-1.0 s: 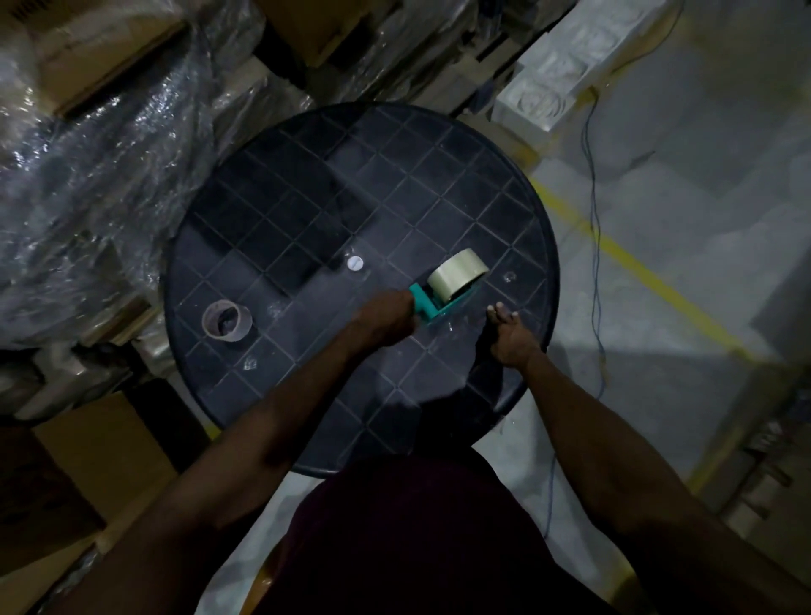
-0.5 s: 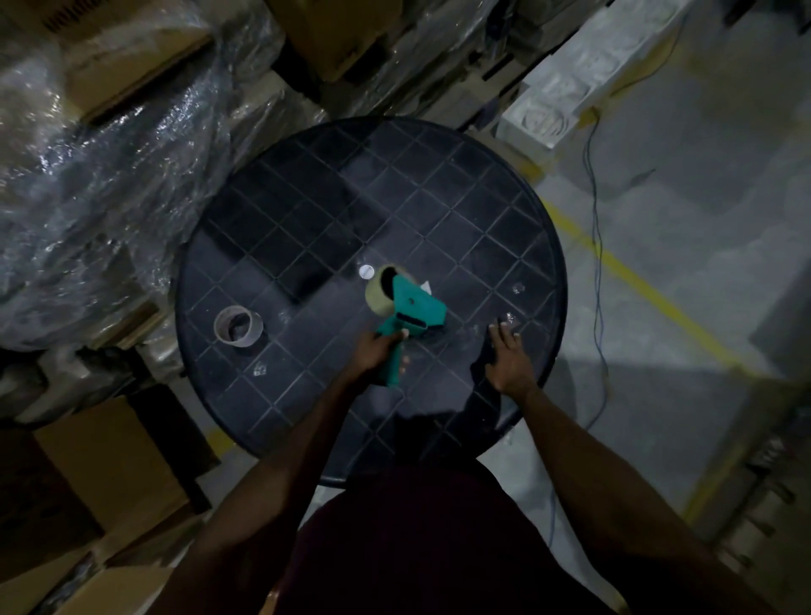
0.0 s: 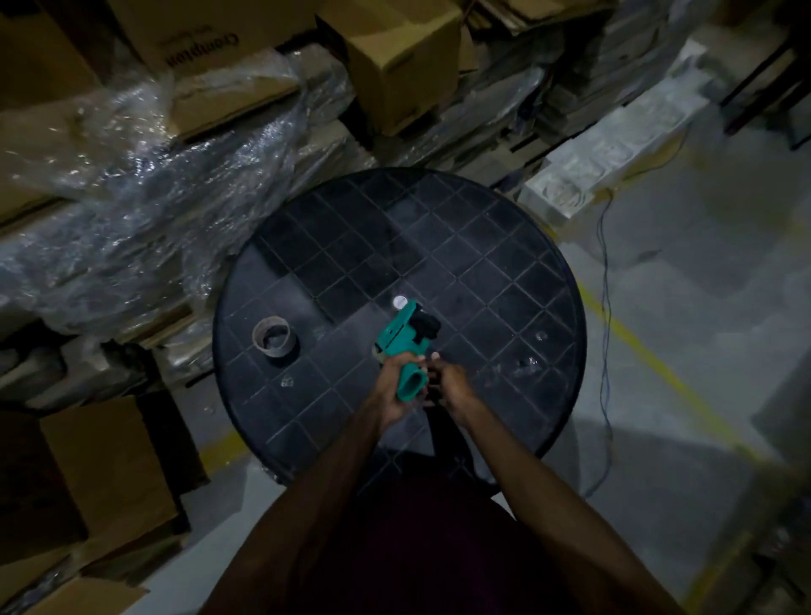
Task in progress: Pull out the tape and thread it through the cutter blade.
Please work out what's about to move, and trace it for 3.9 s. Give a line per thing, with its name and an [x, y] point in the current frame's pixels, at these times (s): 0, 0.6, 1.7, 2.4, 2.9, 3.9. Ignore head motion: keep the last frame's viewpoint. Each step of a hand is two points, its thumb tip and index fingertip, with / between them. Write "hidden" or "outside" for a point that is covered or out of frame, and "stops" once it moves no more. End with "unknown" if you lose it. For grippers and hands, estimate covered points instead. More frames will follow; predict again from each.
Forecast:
teal tape dispenser with tape roll: [405, 342] [389, 345] [385, 333] [397, 325] stops
left hand: [425, 362]/[428, 364] [399, 349]/[414, 381] [388, 352]/[387, 355] [398, 355]/[401, 354] [396, 353]/[398, 350] [398, 373]/[396, 376]
right hand: [431, 355]/[419, 371] [403, 355]/[405, 350] [396, 357]/[401, 345] [411, 361]/[412, 346] [409, 356]/[411, 342] [408, 373]/[409, 364]

